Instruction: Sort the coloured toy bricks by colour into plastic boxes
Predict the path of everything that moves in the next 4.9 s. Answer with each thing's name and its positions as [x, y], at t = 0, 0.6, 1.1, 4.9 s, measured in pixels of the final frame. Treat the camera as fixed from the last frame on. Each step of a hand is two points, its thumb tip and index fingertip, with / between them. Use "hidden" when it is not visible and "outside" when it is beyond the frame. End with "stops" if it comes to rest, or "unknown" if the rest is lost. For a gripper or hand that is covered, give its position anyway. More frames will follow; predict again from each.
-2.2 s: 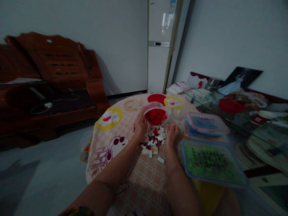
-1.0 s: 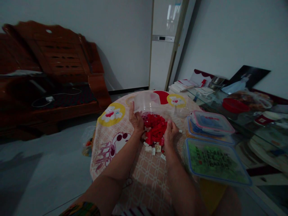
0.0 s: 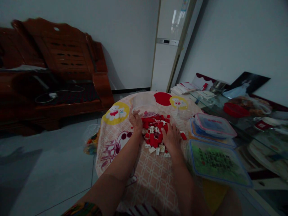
round clear tub with pink rim: [145, 104] [143, 104] [144, 105] [167, 102]
red toy bricks: [156, 130] [155, 129] [158, 130] [155, 140]
white toy bricks: [157, 142] [158, 141] [158, 139] [161, 146]
left hand: [135, 109]/[134, 106] [133, 109]/[132, 106] [134, 109]/[133, 106] [201, 117]/[195, 120]
right hand: [163, 129]/[167, 124] [147, 133]/[151, 126] [167, 123]/[170, 119] [167, 133]/[169, 128]

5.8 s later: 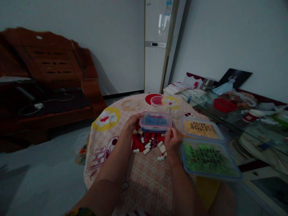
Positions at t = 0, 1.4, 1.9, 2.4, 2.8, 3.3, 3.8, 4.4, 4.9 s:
small clear rectangular box: [156, 124] [156, 129] [155, 130] [154, 130] [154, 128] [153, 124] stops
clear lid with pink rim: [156, 120] [155, 126] [155, 127] [153, 128] [154, 126] [153, 121] [155, 118] [126, 97] [130, 103]
blue toy bricks: [156, 123] [156, 127] [156, 129] [154, 129] [155, 127] [154, 123] stops
left hand: [144, 115]/[142, 116] [149, 115]/[143, 119] [150, 115]/[144, 119] [149, 115]/[146, 118] [147, 113]/[143, 117] [144, 112]/[140, 115] [144, 110]/[142, 112] [117, 96]/[112, 91] [132, 108]/[136, 105]
right hand: [170, 130]/[167, 131] [173, 125]/[172, 122] unknown

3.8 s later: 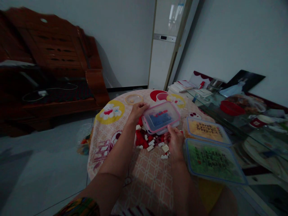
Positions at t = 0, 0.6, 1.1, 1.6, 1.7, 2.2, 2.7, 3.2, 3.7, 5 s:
red toy bricks: [152, 138] [152, 138] [152, 138] [152, 138] [152, 138] [152, 138] [152, 138] [152, 138] [156, 136] [154, 131]
small clear rectangular box: [159, 123] [159, 123] [159, 123] [159, 123] [159, 123] [161, 125] [161, 112] [160, 105] [158, 106] [144, 104]
clear lid with pink rim: [162, 116] [133, 91] [135, 98] stops
blue toy bricks: [160, 121] [159, 122] [158, 122] [159, 122] [159, 122] [160, 124] [162, 115] [158, 127] [155, 128] [154, 129]
left hand: [150, 106]/[148, 108] [124, 89]/[119, 84] [137, 103]/[141, 100] [146, 104]/[147, 103] [150, 112]/[149, 113] [154, 117]/[153, 121] [157, 111]/[156, 104] [156, 109]/[154, 101] [155, 110]/[153, 101] [141, 108]/[138, 101]
right hand: [169, 125]/[169, 133] [174, 125]/[171, 130] [174, 126]/[171, 130] [175, 126]/[171, 131] [176, 126]/[172, 130] [171, 126]/[173, 122] [172, 127]/[174, 120] [171, 126]/[171, 121] [163, 123]/[164, 118] [159, 118]/[162, 110]

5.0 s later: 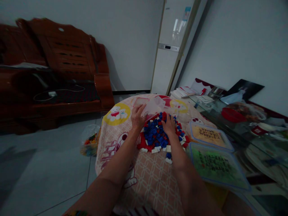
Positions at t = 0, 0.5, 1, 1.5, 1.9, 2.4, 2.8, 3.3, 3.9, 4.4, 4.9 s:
red toy bricks: [159, 134] [160, 134] [159, 134] [161, 128] [158, 129] stops
white toy bricks: [162, 147] [161, 147] [159, 146] [158, 146] [151, 141] stops
small clear rectangular box: [152, 107] [150, 106] [157, 104] [186, 107] [201, 108] [208, 113] [208, 114] stops
blue toy bricks: [158, 132] [160, 131] [160, 131] [166, 131] [161, 128] stops
large clear rectangular box: [217, 169] [217, 169] [217, 169] [217, 169] [217, 169] [217, 169] [217, 169] [217, 169] [217, 168] [210, 165] [211, 166]
blue-rimmed lid with black calligraphy: [219, 165] [219, 165] [219, 165] [219, 165] [219, 165] [219, 165] [219, 165] [219, 165] [218, 164] [211, 160] [211, 162]
green toy bricks: [215, 167] [215, 167] [215, 167] [215, 167] [215, 167] [215, 167] [215, 167] [215, 167] [217, 166] [210, 164] [211, 165]
right hand: [163, 121]/[167, 114] [152, 132]/[153, 124] [169, 136]/[171, 133] [172, 138]/[171, 136] [185, 140]/[182, 139] [203, 138]/[199, 138] [205, 140]/[200, 141] [216, 139]/[211, 140] [232, 153]/[229, 160] [229, 151]/[225, 158] [232, 153]/[226, 160]

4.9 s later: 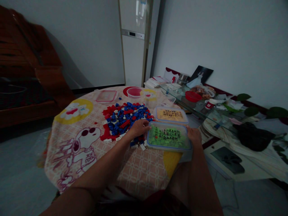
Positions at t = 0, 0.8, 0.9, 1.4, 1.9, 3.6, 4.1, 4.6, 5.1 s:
large clear rectangular box: [169, 139] [168, 139] [168, 139] [167, 138] [166, 139] [162, 138] stops
blue-rimmed lid with black calligraphy: [169, 136] [168, 137] [168, 137] [167, 135] [166, 135] [161, 130] [97, 74] [109, 92] [107, 94]
green toy bricks: [168, 138] [167, 139] [167, 138] [167, 138] [166, 139] [162, 138] stops
left hand: [151, 127]/[149, 126] [163, 119]/[157, 124] [164, 118]/[158, 123] [161, 116]/[158, 118] [162, 153]/[167, 150] [142, 129]/[142, 128] [96, 88]/[94, 90] [106, 103]/[108, 102] [149, 138]/[150, 136]
right hand: [188, 126]/[186, 133] [191, 122]/[194, 132] [191, 122]/[194, 132] [188, 119]/[191, 130] unknown

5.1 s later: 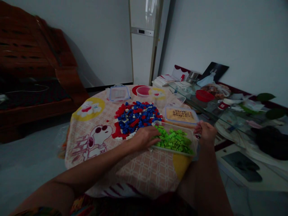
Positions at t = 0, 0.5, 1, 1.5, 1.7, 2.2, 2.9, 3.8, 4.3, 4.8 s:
white toy bricks: [133, 133] [133, 133] [133, 133] [133, 133] [133, 133] [133, 133] [133, 133] [141, 140] stops
blue toy bricks: [137, 118] [137, 118] [137, 118] [137, 118] [137, 118] [137, 118] [137, 118] [141, 126] stops
large clear rectangular box: [174, 140] [174, 139] [159, 111] [141, 103] [140, 104] [139, 103] [181, 134] [179, 140] stops
green toy bricks: [173, 140] [173, 138] [158, 113] [142, 114] [142, 114] [143, 120] [142, 118] [144, 117] [146, 118] [144, 116]
left hand: [159, 139]/[160, 136] [166, 146]/[161, 147] [148, 117]/[145, 121] [131, 108]/[133, 109] [129, 109]/[131, 108] [127, 109]/[131, 104] [170, 142]/[170, 144] [144, 122]/[144, 119] [140, 121]/[144, 120] [132, 113]/[135, 112]
right hand: [200, 120]/[198, 124] [201, 121]/[199, 126] [197, 122]/[196, 126] [194, 123]/[193, 126] [193, 122]/[192, 126] [192, 123]/[191, 127] [222, 123]/[214, 127] [182, 133]/[181, 136] stops

